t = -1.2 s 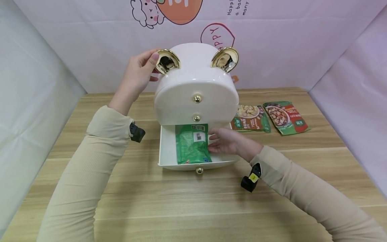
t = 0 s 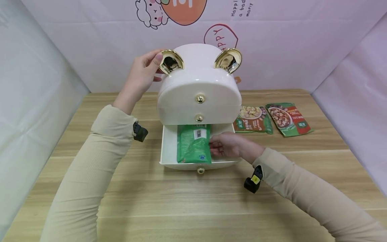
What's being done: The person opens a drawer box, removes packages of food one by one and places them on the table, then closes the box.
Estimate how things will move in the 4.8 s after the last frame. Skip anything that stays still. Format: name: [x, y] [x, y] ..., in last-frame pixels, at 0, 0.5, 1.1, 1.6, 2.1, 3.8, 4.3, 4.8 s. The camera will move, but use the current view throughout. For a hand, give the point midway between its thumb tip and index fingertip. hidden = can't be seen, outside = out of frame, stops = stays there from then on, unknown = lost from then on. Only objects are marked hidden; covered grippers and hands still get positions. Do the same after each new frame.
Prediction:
green food pouch with white label: [193, 144] [195, 144] [197, 144] [196, 145] [201, 152] hidden [268, 150] [268, 151]
right hand: [211, 144] [208, 139] [211, 135] [210, 137] [211, 141] unknown

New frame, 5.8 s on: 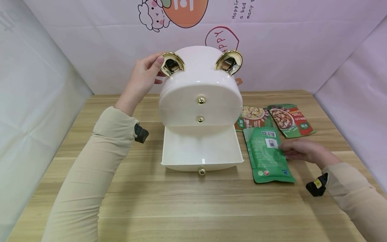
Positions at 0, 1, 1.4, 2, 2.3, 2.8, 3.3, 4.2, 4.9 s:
white drawer with gold knob: [201, 151] [201, 151] [201, 151] [201, 151] [201, 151] [201, 150] [202, 149] [200, 135] [199, 132]
right hand: [281, 148] [269, 121] [249, 123] [214, 155] [204, 175] [201, 180] [200, 172] [198, 146] [197, 139]

